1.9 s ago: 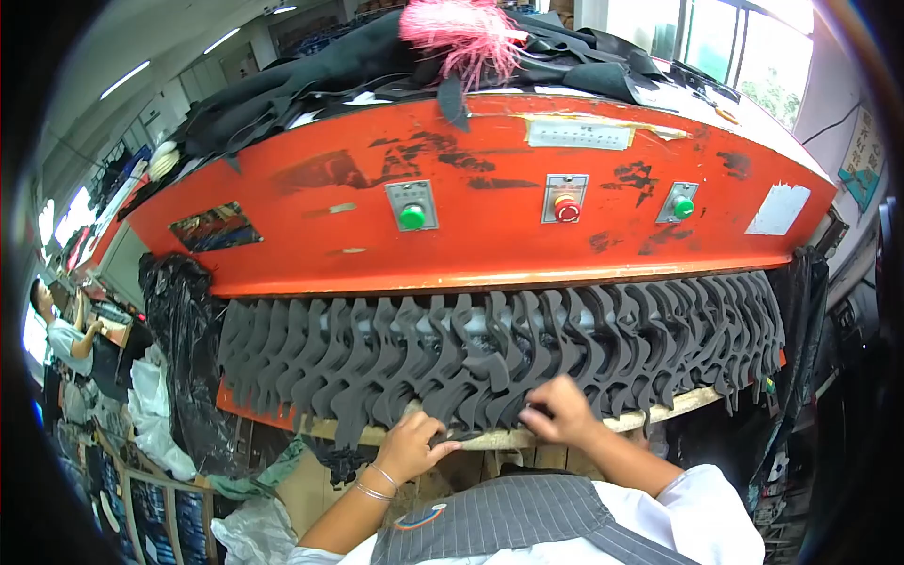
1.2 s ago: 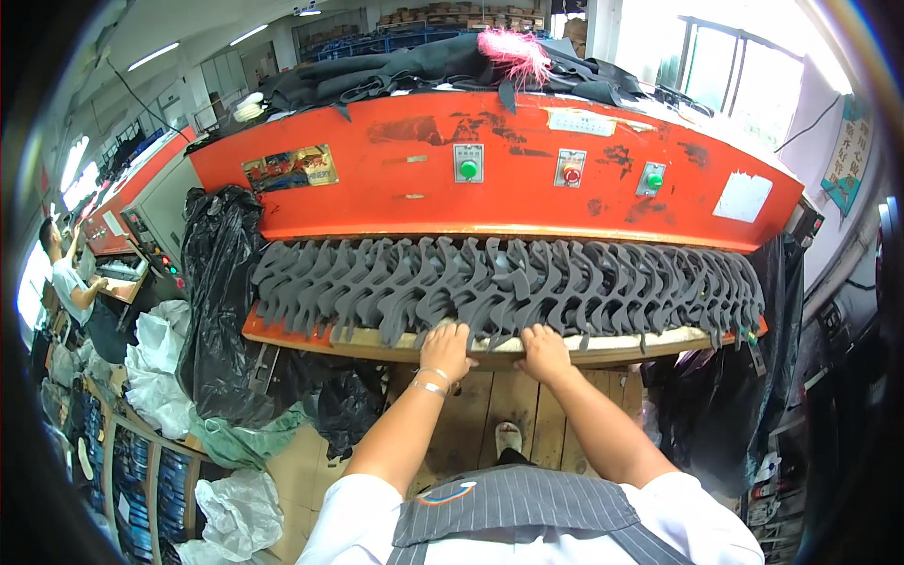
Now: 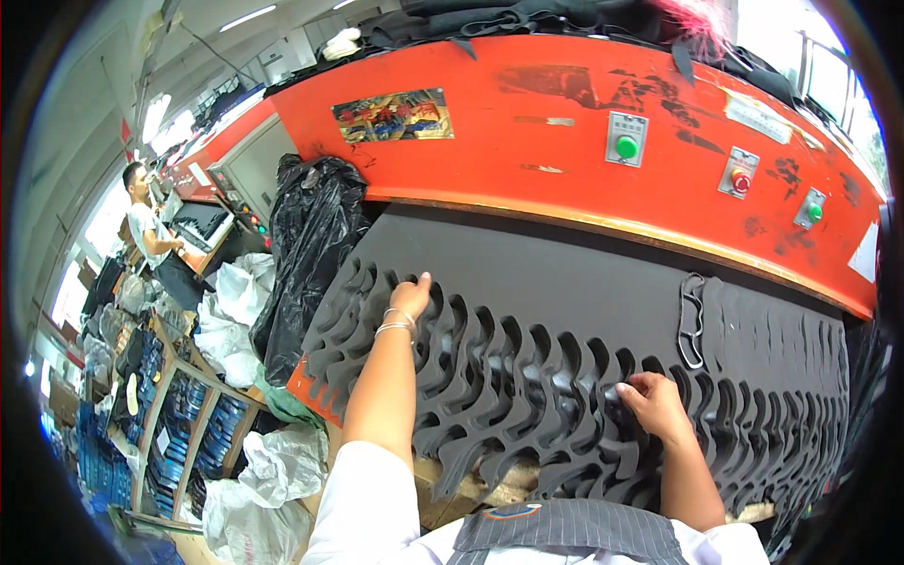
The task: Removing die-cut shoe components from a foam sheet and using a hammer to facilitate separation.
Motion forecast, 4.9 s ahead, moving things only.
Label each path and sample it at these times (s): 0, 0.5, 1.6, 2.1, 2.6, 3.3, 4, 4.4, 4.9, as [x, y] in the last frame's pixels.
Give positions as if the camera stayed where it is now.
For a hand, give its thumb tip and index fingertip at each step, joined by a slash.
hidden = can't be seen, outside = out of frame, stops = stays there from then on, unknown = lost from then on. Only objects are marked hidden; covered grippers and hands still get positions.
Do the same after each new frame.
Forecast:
large dark gray foam sheet: [565, 360] [557, 360] [649, 342] [649, 342] [649, 342] [658, 348] [610, 370] stops
sliding press table with cream cutting board: [516, 480] [516, 480] [516, 480] [516, 480] [516, 480] [646, 489] [658, 485] [658, 485] [610, 474]
curved metal cutting die: [691, 322] [691, 322] [674, 295] [677, 298] [649, 282] [643, 276] [679, 319] stops
left hand: [429, 275]/[415, 290] [452, 262]/[448, 270] [655, 339]/[654, 329] [660, 347]/[658, 326] [624, 283]/[624, 265] [625, 295]/[623, 266] [592, 195]/[581, 208] [534, 476]/[516, 466] [503, 453]/[507, 438]
right hand: [622, 391]/[637, 380] [664, 349]/[643, 357] [661, 327]/[657, 307] [670, 307]/[664, 307] [636, 305]/[640, 291] [631, 339]/[642, 302] [839, 246]/[863, 250] [684, 397]/[700, 379] [557, 463]/[566, 454]

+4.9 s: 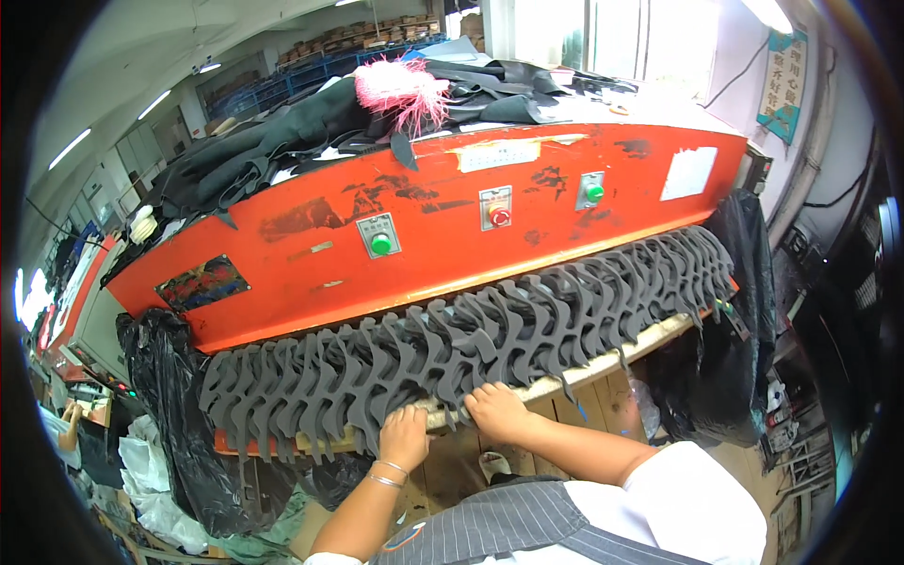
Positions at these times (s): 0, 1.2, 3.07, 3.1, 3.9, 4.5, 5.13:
sliding press table with cream cutting board: [516, 395] [522, 390] [522, 390] [522, 390] [475, 416] [491, 403] [494, 397]
left hand: [430, 436]/[423, 421] [477, 327]/[469, 329] [420, 263]/[417, 256] [416, 254]/[415, 251] [423, 433]/[409, 429] [413, 433]/[412, 422] [413, 430]/[406, 416]
right hand: [475, 419]/[476, 408] [479, 299]/[477, 286] [475, 265]/[484, 232] [487, 244]/[503, 211] [488, 346]/[495, 318] [439, 419]/[440, 413] [438, 410]/[441, 406]

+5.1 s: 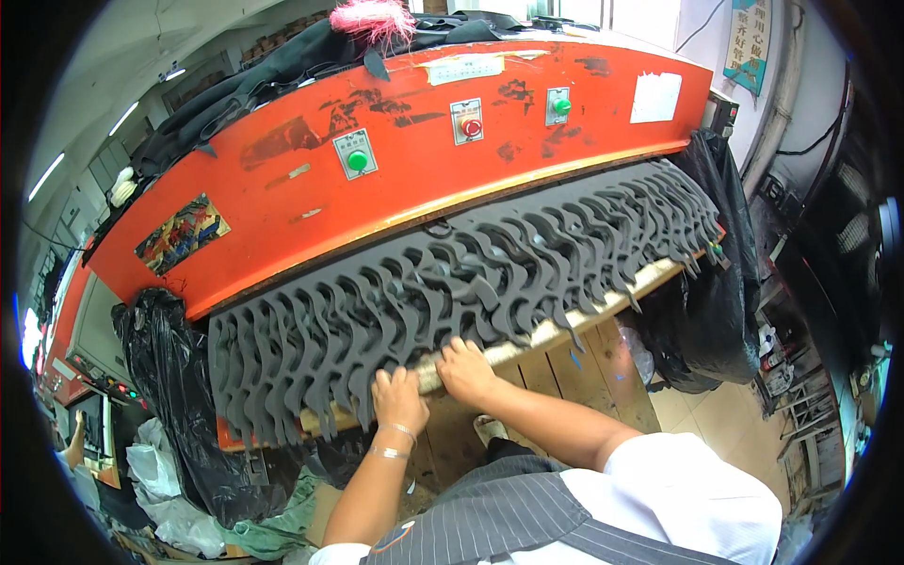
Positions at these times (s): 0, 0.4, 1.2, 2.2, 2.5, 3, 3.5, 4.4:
sliding press table with cream cutting board: [501, 353] [487, 373] [487, 373] [491, 369] [493, 376] [493, 376] [492, 362] [488, 347]
curved metal cutting die: [439, 229] [432, 208] [420, 163] [407, 214] [405, 203] hidden hidden hidden
left hand: [424, 399]/[414, 386] [433, 260]/[430, 257] [427, 240]/[425, 236] [405, 245]/[394, 227] [369, 171]/[368, 175] [421, 352]/[405, 365] [401, 423]/[392, 391] [391, 409]/[376, 382]
right hand: [446, 374]/[447, 370] [442, 238]/[438, 226] [435, 179]/[430, 180] [426, 263]/[421, 236] [547, 90]/[559, 80] [506, 223]/[519, 192] [434, 388]/[433, 378] [427, 375]/[426, 367]

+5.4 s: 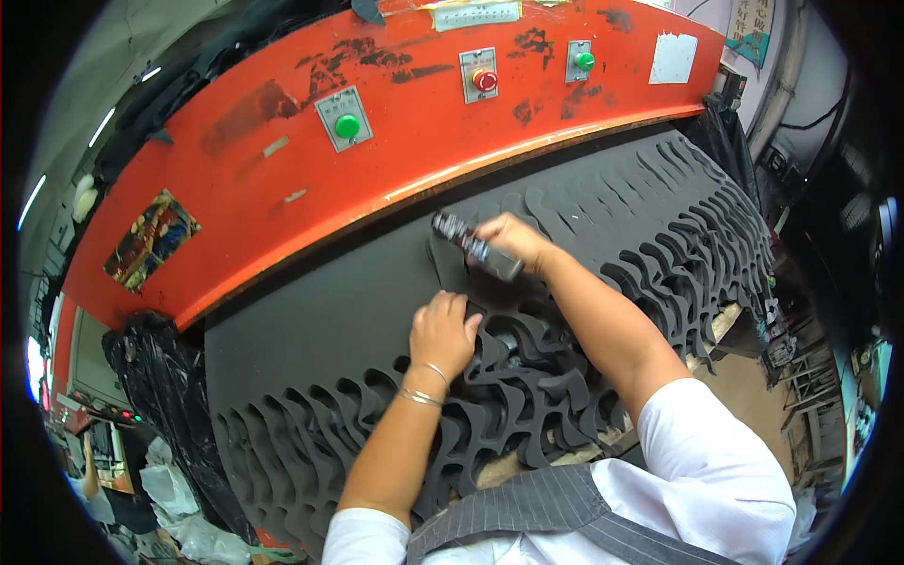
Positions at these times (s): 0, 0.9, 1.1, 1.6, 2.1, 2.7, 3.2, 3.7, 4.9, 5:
large dark gray foam sheet: [480, 318] [480, 318] [486, 327] [499, 362] [499, 362] [499, 362] [494, 346] [468, 331] stops
sliding press table with cream cutting board: [544, 459] [544, 459] [545, 456] [553, 451] [553, 451] [544, 442] [542, 436] [523, 466] stops
curved metal cutting die: [476, 246] [418, 271] [420, 273] [432, 328] [432, 328] [432, 328] [432, 328] [432, 328] [364, 254] [353, 271]
left hand: [479, 319]/[461, 294] [420, 312]/[396, 284] [421, 309]/[396, 280] [436, 225]/[430, 234] [393, 440]/[376, 460] [431, 524]/[414, 509] [428, 512]/[402, 492] [414, 518]/[409, 506] [331, 493]/[347, 454] [305, 365]/[300, 317]
right hand: [475, 250]/[472, 255] [452, 337]/[434, 301] [452, 334]/[437, 298] [686, 83]/[710, 86] [616, 275]/[630, 234] [493, 497]/[487, 474] [493, 484]/[490, 462] [466, 463]/[464, 451] [390, 272]/[387, 266] [380, 294]/[381, 290]

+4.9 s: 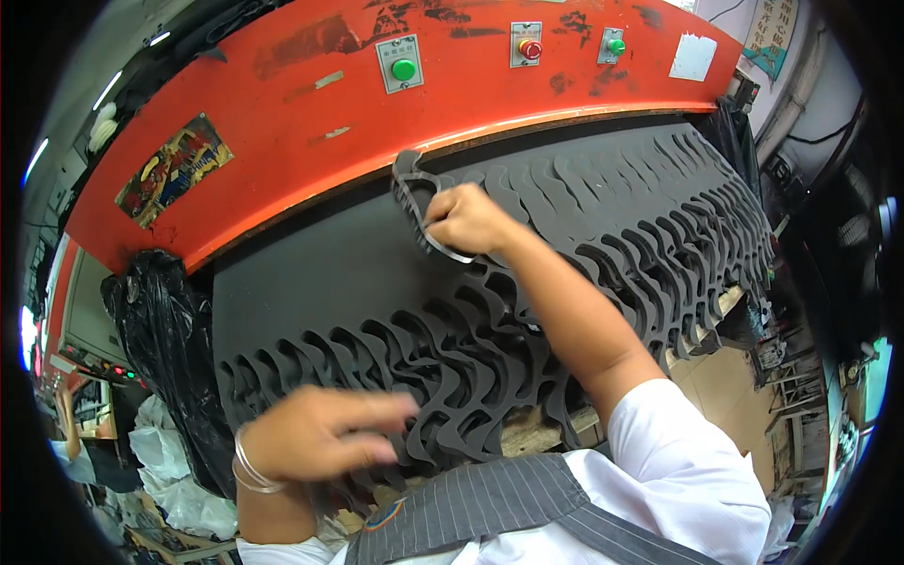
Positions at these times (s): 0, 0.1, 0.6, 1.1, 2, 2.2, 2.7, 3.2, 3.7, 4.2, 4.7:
large dark gray foam sheet: [487, 290] [487, 290] [487, 290] [487, 290] [487, 290] [487, 290] [487, 290] [487, 290] [487, 290] [599, 283] [528, 313]
sliding press table with cream cutting board: [537, 431] [537, 431] [537, 431] [537, 431] [537, 431] [537, 431] [537, 431] [537, 431] [668, 299] [631, 359] [601, 416]
curved metal cutting die: [421, 209] [412, 225] [394, 240] [415, 235] [432, 270] stops
curved gray foam cutout: hidden hidden [323, 255] [387, 238] [389, 207] [483, 145] [546, 321] [676, 396] [838, 245] hidden hidden
left hand: [395, 454]/[405, 412] [363, 318]/[348, 270] [332, 287]/[334, 275] [404, 263]/[386, 255] [422, 230]/[407, 218] [506, 181]/[496, 167] [574, 353]/[569, 355] [603, 464]/[578, 433] [620, 402]/[584, 415] [601, 407]/[570, 403] [595, 440]/[571, 427]
right hand: [434, 231]/[429, 225] [425, 251]/[423, 248] [410, 255]/[406, 254] [440, 288]/[433, 234] [560, 171]/[578, 127] [713, 85]/[718, 87] [679, 218]/[667, 178] [744, 391]/[739, 365] [845, 256]/[841, 259] [788, 179]/[799, 176] [606, 204]/[593, 185]

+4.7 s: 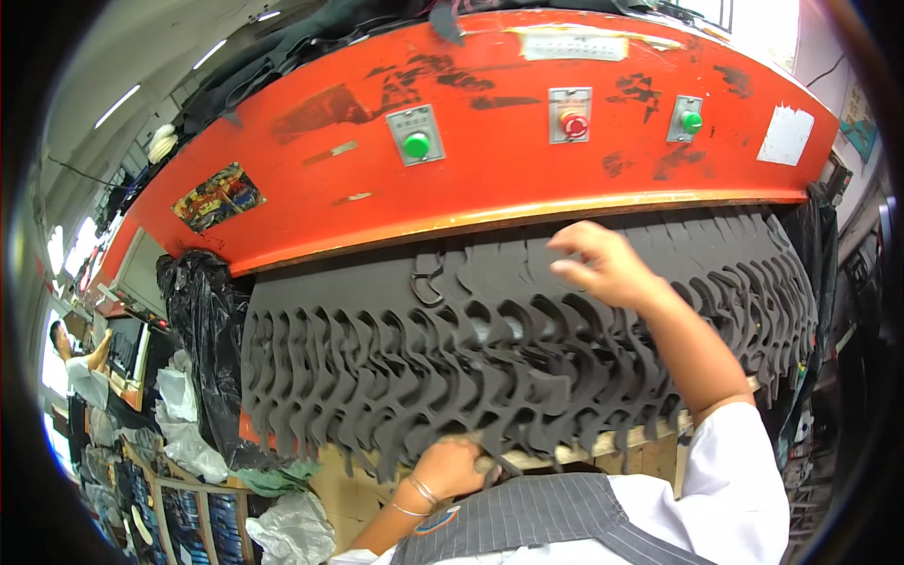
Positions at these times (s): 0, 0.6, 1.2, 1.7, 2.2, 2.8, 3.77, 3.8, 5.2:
large dark gray foam sheet: [516, 339] [480, 322] [480, 322] [480, 322] [480, 322] [480, 322] [480, 322] [480, 322] [507, 312]
sliding press table with cream cutting board: [537, 456] [487, 445] [487, 445] [487, 445] [487, 445] [487, 445] [487, 445] [487, 445] [464, 415]
curved metal cutting die: [427, 280] [432, 248] [438, 271] [410, 311] [399, 263] [398, 257] hidden hidden hidden
curved gray foam cutout: hidden hidden [427, 253] [412, 252] [345, 296] [377, 306] [468, 273] [456, 286] [370, 380]
left hand: [491, 471]/[480, 450] [430, 301]/[423, 297] [429, 263]/[428, 252] [419, 251]/[419, 244] [344, 293]/[357, 281] [380, 319]/[390, 280] [452, 295]/[449, 276] [446, 311]/[445, 288] [355, 438]/[347, 427]
right hand: [557, 270]/[555, 248] [440, 287]/[445, 274] [434, 273]/[434, 277] [402, 328]/[402, 324] [394, 285]/[405, 278] [410, 315]/[409, 290] [740, 183]/[757, 179] [741, 192]/[755, 184] [439, 454]/[451, 435]

